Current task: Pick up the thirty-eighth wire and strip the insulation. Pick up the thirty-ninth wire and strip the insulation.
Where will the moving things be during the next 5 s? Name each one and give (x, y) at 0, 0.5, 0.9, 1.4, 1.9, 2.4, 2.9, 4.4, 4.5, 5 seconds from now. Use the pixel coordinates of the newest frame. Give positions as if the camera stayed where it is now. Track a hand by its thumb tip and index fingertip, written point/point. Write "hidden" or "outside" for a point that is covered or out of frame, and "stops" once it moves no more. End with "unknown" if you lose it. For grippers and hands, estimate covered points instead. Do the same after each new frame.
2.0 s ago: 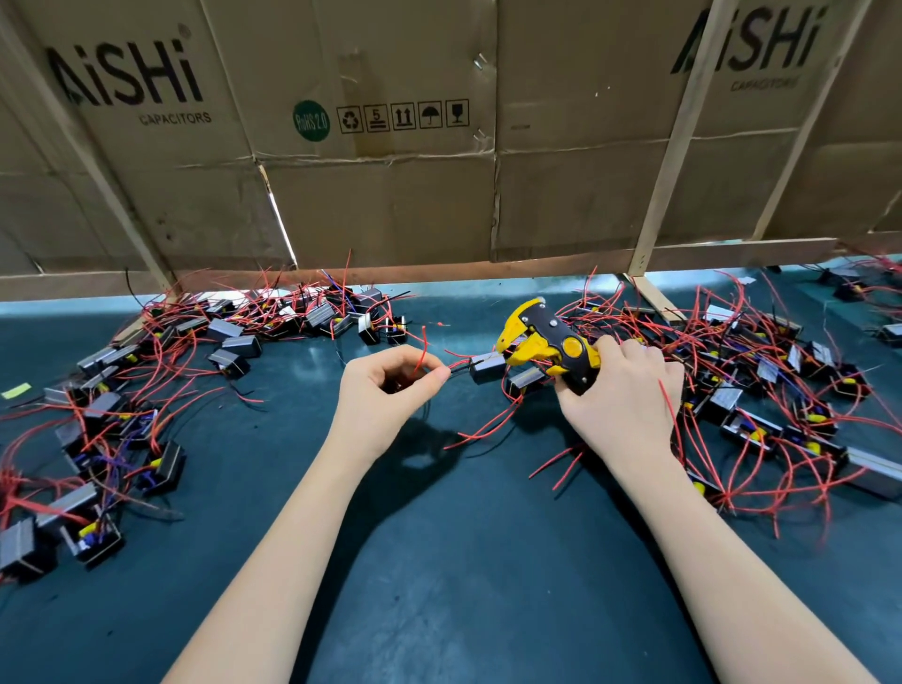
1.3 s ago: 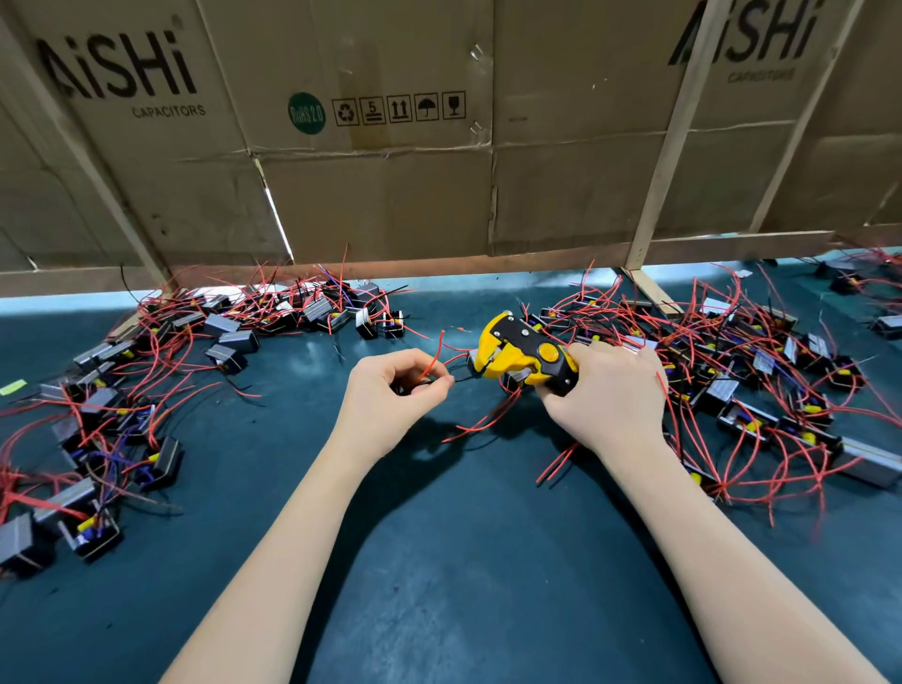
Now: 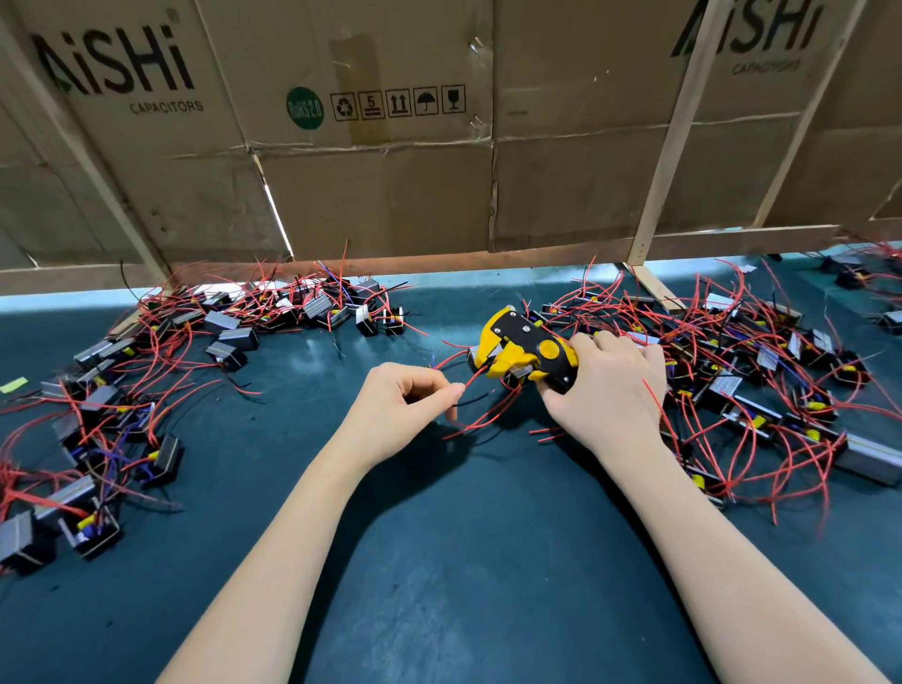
yellow and black wire stripper: (526, 348) (522, 354) (549, 337) (551, 333) (548, 337) (545, 338) (540, 341) (528, 352) stops
black capacitor module with wires: hidden hidden (401, 382) (445, 370) stops
black capacitor module with wires: (225, 355) (225, 355) (225, 355) (242, 356) (254, 357) (319, 368) (350, 379) (418, 378) (425, 381) (430, 387)
left hand: (460, 385)/(451, 421) (462, 388)/(449, 426) (426, 368)/(421, 387) (296, 350)/(288, 316) (271, 379)/(262, 373) (317, 382)/(322, 347) (378, 374)/(366, 367) (447, 359)/(451, 370) (454, 361)/(458, 373) (459, 369)/(458, 378)
right hand: (541, 379)/(576, 367) (529, 375)/(569, 390) (548, 360)/(590, 371) (548, 358)/(588, 376) (542, 356)/(584, 375) (539, 357)/(582, 376) (537, 363)/(580, 378) (533, 371)/(567, 372) (531, 371)/(567, 374) (533, 373)/(575, 399)

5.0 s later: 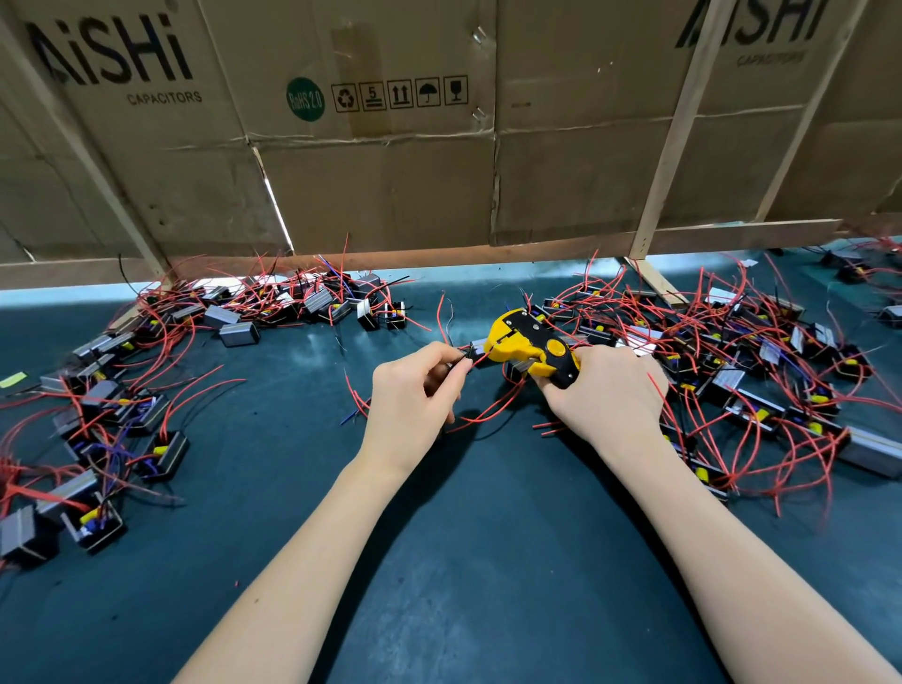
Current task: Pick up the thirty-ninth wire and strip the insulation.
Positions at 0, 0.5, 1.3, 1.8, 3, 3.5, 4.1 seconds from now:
yellow and black wire stripper: (533, 348) (544, 340) (521, 353) (519, 356) (539, 330) (552, 321) (553, 325)
black capacitor module with wires: (434, 381) hidden hidden hidden (457, 389) stops
black capacitor module with wires: (165, 456) (165, 456) (165, 456) (165, 456) (156, 460) (376, 381) (366, 397)
left hand: (462, 362)/(462, 372) (468, 370)/(478, 386) (470, 373)/(477, 396) (472, 373)/(477, 395) (223, 406)/(183, 394) (412, 376)/(414, 333) (376, 365)/(341, 366)
right hand: (536, 367)/(579, 393) (547, 358)/(578, 364) (529, 375)/(560, 379) (525, 374)/(564, 388) (516, 349)/(517, 376) (537, 347)/(519, 372) (516, 381)/(524, 389)

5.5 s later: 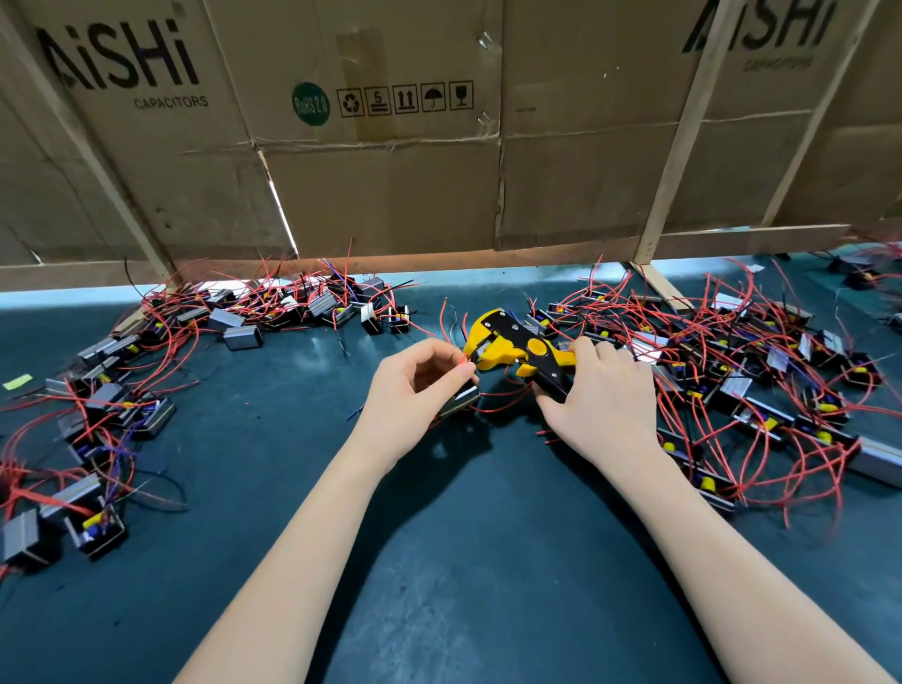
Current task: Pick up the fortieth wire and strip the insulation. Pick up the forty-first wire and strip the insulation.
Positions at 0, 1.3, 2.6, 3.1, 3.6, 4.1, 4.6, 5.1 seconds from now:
yellow and black wire stripper: (523, 351) (534, 347) (547, 335) (547, 337) (546, 341) (544, 344) stops
black capacitor module with wires: (458, 396) (470, 418) (461, 400) (517, 375) (517, 375) (517, 375) (517, 375) hidden
black capacitor module with wires: (152, 417) (152, 417) (152, 417) (197, 400) (237, 386) (347, 364) (403, 351) (427, 407)
left hand: (468, 369)/(468, 375) (483, 387)/(500, 393) (458, 371)/(471, 365) (213, 376)/(145, 370) (242, 393)/(217, 374) (349, 361)/(336, 332) (410, 362)/(387, 294) (436, 383)/(438, 387)
right hand: (535, 385)/(576, 351) (550, 377)/(589, 355) (557, 371)/(595, 354) (552, 370)/(587, 355) (552, 371)/(584, 353) (550, 373)/(577, 353) stops

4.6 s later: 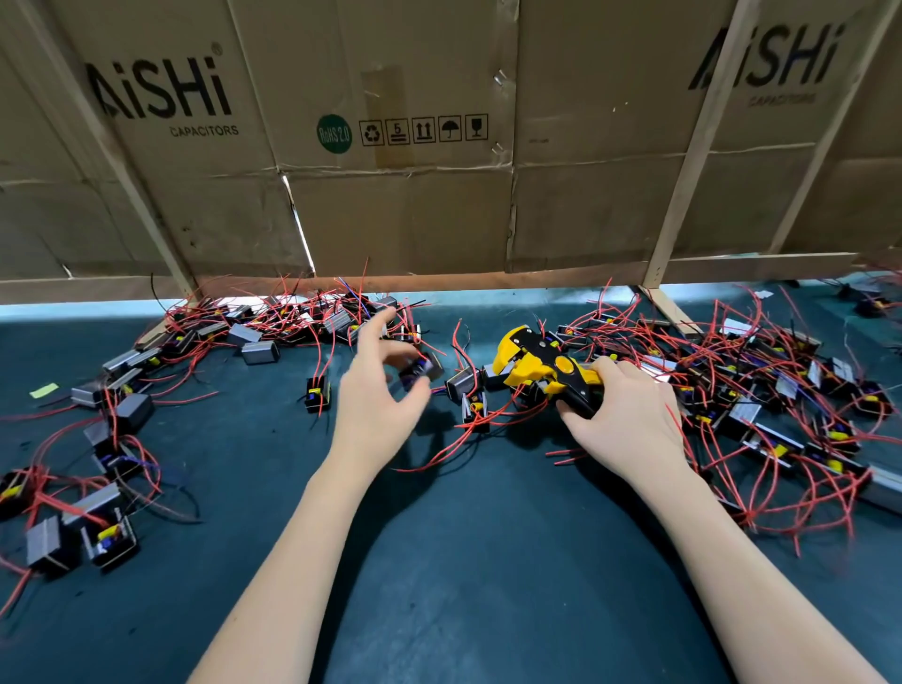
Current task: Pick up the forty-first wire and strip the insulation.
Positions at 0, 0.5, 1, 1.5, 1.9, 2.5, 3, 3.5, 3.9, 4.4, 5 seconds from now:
yellow and black wire stripper: (550, 367) (548, 368) (556, 363) (547, 360) (544, 361) (541, 371) (562, 364) (540, 371) (541, 377) (564, 357) (565, 353)
black capacitor module with wires: (419, 371) (439, 425) (437, 431) (451, 443) (453, 455) (448, 461) (452, 465) (450, 465) (445, 461) (469, 444) (512, 436)
left hand: (422, 381)/(402, 315) (446, 401)/(449, 406) (451, 381)/(452, 386) (469, 384)/(465, 394) (473, 394)/(472, 402) (475, 399)/(470, 405) (474, 385)/(475, 404) (485, 397)/(485, 412) (481, 396)/(479, 411) (462, 382)/(454, 353) (454, 387)/(458, 342)
right hand: (558, 398)/(585, 373) (558, 396)/(582, 373) (564, 394)/(593, 377) (564, 401)/(603, 373) (559, 397)/(596, 382) (546, 396)/(586, 398) (564, 387)/(607, 383) (544, 396)/(579, 383) (538, 402)/(588, 412) (561, 380)/(602, 379) (562, 377)/(603, 374)

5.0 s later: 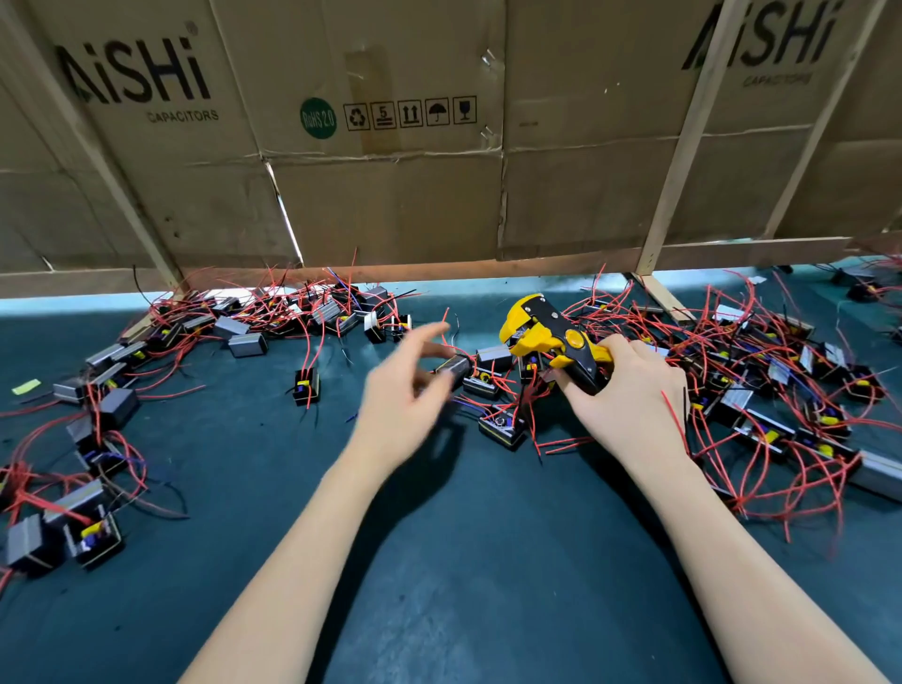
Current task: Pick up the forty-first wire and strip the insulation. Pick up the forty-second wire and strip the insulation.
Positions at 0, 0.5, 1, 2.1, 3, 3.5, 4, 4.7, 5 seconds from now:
yellow and black wire stripper: (557, 341) (559, 339) (557, 341) (528, 358) (526, 363) (544, 358) (538, 356) stops
black capacitor module with wires: (306, 385) (317, 385) (310, 384) (444, 425) (438, 427) (423, 416) (420, 392) stops
left hand: (444, 377)/(448, 331) (321, 387)/(349, 372) (315, 384)/(330, 375) (473, 396)/(473, 421) (474, 403)/(473, 425) (464, 389)/(459, 400) (462, 392)/(450, 406) stops
right hand: (554, 366)/(595, 362) (556, 364)/(596, 361) (555, 364)/(595, 361) (552, 396)/(586, 368) (541, 393)/(578, 371) (560, 385)/(596, 365) (555, 388)/(591, 365) (555, 393)/(590, 365) (546, 391)/(584, 364)

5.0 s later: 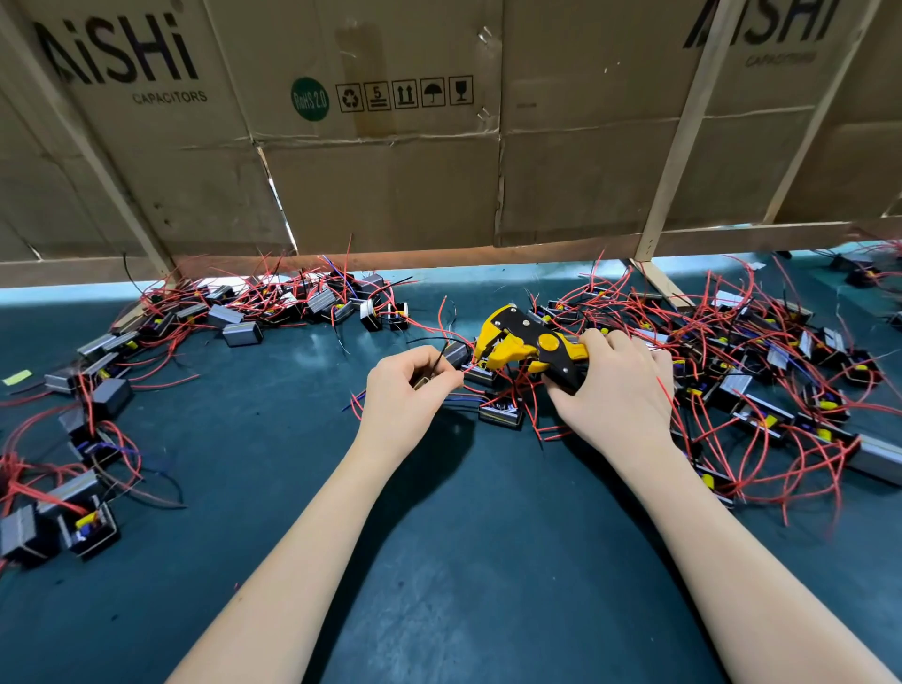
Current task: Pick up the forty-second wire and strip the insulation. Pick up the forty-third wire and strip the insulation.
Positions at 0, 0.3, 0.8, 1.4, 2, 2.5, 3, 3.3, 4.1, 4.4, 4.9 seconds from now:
yellow and black wire stripper: (534, 347) (533, 348) (524, 352) (579, 309) (652, 279) (540, 325) (568, 319) (568, 324) (614, 310) (592, 318) (549, 336)
black capacitor module with wires: (455, 355) (455, 355) (455, 355) (455, 355) (455, 355) (455, 355) (490, 352) hidden hidden hidden hidden
black capacitor module with wires: (502, 412) (502, 412) (502, 412) (502, 412) (535, 399) hidden hidden hidden hidden hidden hidden
black capacitor module with wires: (421, 378) (419, 373) (425, 378) (454, 409) (510, 411) hidden hidden hidden hidden hidden hidden
black capacitor module with wires: hidden hidden hidden hidden hidden hidden hidden hidden (411, 380) (376, 377) (399, 419)
left hand: (460, 376)/(450, 392) (460, 370)/(450, 386) (460, 377)/(449, 393) (486, 384)/(464, 360) (502, 412)/(508, 346) (407, 368)/(417, 347) (458, 398)/(486, 357) (392, 360)/(412, 324) (438, 354)/(445, 341) (376, 383)/(412, 354) (431, 362)/(443, 362)
right hand: (545, 378)/(583, 350) (544, 378)/(582, 351) (535, 377)/(569, 366) (561, 334)/(594, 350) (632, 281)/(593, 328) (524, 323)/(516, 371) (558, 310)/(522, 369) (560, 312)/(540, 341) (588, 304)/(555, 348) (564, 326)/(549, 362) (516, 372)/(539, 391)

